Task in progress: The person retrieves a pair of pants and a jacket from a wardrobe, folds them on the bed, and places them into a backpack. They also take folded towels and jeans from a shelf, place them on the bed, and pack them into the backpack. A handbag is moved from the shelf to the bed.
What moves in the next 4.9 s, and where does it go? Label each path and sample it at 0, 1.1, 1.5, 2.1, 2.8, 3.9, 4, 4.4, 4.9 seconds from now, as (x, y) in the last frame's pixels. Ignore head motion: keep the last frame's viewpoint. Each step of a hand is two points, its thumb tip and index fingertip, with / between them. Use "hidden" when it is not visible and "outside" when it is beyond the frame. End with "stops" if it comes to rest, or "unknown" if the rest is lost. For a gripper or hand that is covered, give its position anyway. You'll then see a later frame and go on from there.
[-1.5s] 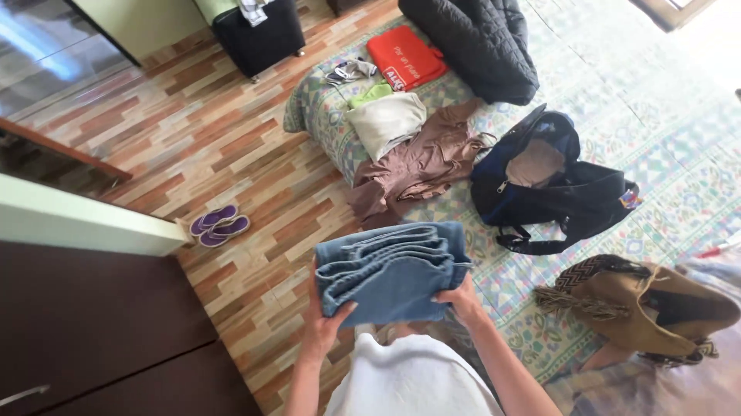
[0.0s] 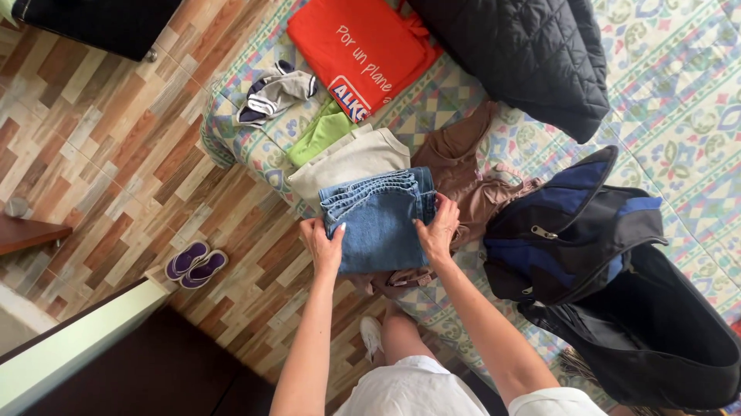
blue denim jeans: (377, 222) (384, 257) (382, 253) (384, 244) (385, 229) (386, 223) (386, 225) (400, 253) (401, 292)
left hand: (345, 226)/(327, 219) (367, 347)/(374, 326) (366, 326)/(358, 322) (387, 313)/(388, 281) (367, 269)/(374, 248) (375, 239)/(380, 177) (374, 239)/(374, 184) (392, 258)/(382, 216) (396, 305)/(367, 253)
right hand: (414, 222)/(438, 194) (427, 323)/(432, 265) (417, 321)/(419, 312) (413, 277)/(427, 280) (420, 281)/(436, 233) (396, 258)/(394, 253) (396, 244)/(392, 242) (405, 246)/(425, 247) (396, 326)/(445, 303)

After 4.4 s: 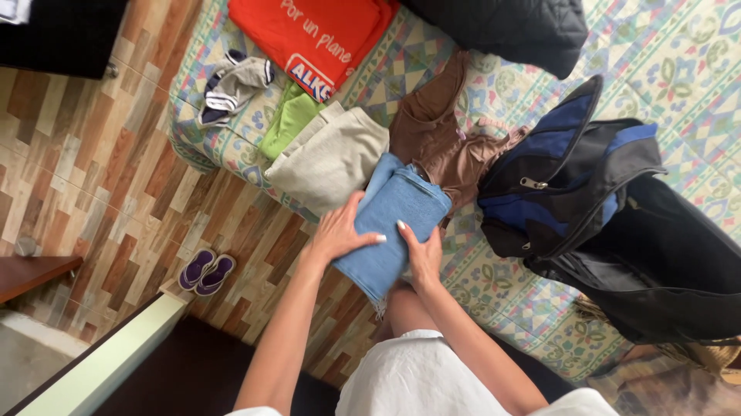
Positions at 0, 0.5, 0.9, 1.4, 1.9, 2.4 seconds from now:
blue denim jeans: (390, 228) (391, 269) (393, 344) (427, 377) outside (490, 367)
left hand: (383, 234)/(366, 192) (387, 283)/(352, 234) (381, 339)/(360, 267) (414, 398)/(390, 311) outside/(438, 340) (489, 367)/(446, 304)
right hand: (394, 220)/(417, 217) (392, 303)/(436, 273) outside/(459, 329) outside/(505, 351) outside outside/(523, 364)

